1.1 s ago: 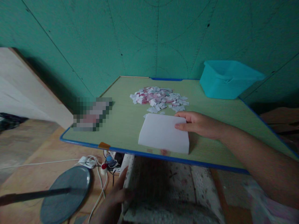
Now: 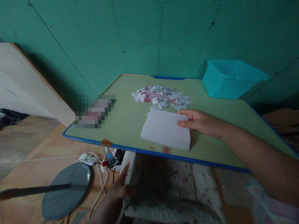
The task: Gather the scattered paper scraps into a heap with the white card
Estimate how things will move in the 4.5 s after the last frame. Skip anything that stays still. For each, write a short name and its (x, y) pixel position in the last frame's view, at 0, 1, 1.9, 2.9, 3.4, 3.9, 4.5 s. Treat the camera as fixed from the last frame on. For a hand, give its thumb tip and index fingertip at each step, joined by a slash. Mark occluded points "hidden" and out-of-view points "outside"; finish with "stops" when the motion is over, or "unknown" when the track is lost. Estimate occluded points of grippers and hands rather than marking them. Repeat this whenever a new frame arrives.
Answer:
white card: (166, 129) (163, 135) (166, 123) (160, 130) (160, 123) (154, 126) (152, 129)
left hand: (133, 194)/(134, 161) (131, 194)/(136, 159) (136, 191)/(139, 159) (136, 193)/(140, 160) (134, 190)/(136, 166) (136, 198)/(139, 171) (133, 193)/(137, 162)
right hand: (177, 124)/(172, 121) (174, 129)/(173, 128) (178, 119)/(174, 116) (172, 125)/(169, 123) (171, 119)/(169, 118) (165, 122)/(164, 121) (164, 125)/(162, 123)

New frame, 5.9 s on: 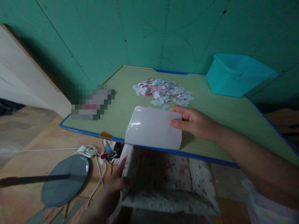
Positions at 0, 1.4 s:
white card: (154, 128) (164, 124)
floral fabric basket: (166, 180) (160, 176)
left hand: (131, 182)/(135, 154) (124, 179)/(125, 151)
right hand: (170, 122)/(167, 121) (176, 119)/(173, 117)

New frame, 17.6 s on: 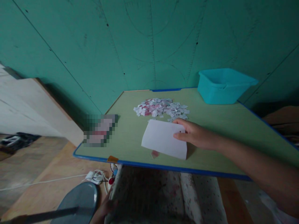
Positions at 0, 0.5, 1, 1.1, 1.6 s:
white card: (164, 139) (162, 144) (161, 148) (162, 139) (161, 148)
small red paper scrap: (156, 154) (153, 160) hidden hidden hidden
left hand: (118, 199)/(117, 184) (117, 200)/(118, 187) (122, 201)/(126, 186) (122, 200)/(125, 185) (121, 199)/(118, 192)
right hand: (174, 136)/(172, 130) (172, 140)/(170, 135) (172, 144)/(168, 138) (173, 136)/(170, 130) (170, 143)/(166, 137)

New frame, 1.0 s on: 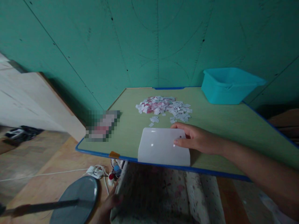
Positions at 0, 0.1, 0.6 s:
white card: (164, 146) (165, 137) (163, 145)
left hand: (123, 195)/(127, 181) (123, 195)/(125, 181) (121, 194)/(119, 187)
right hand: (175, 142)/(171, 136) (176, 134)/(172, 128) (173, 141)/(168, 135)

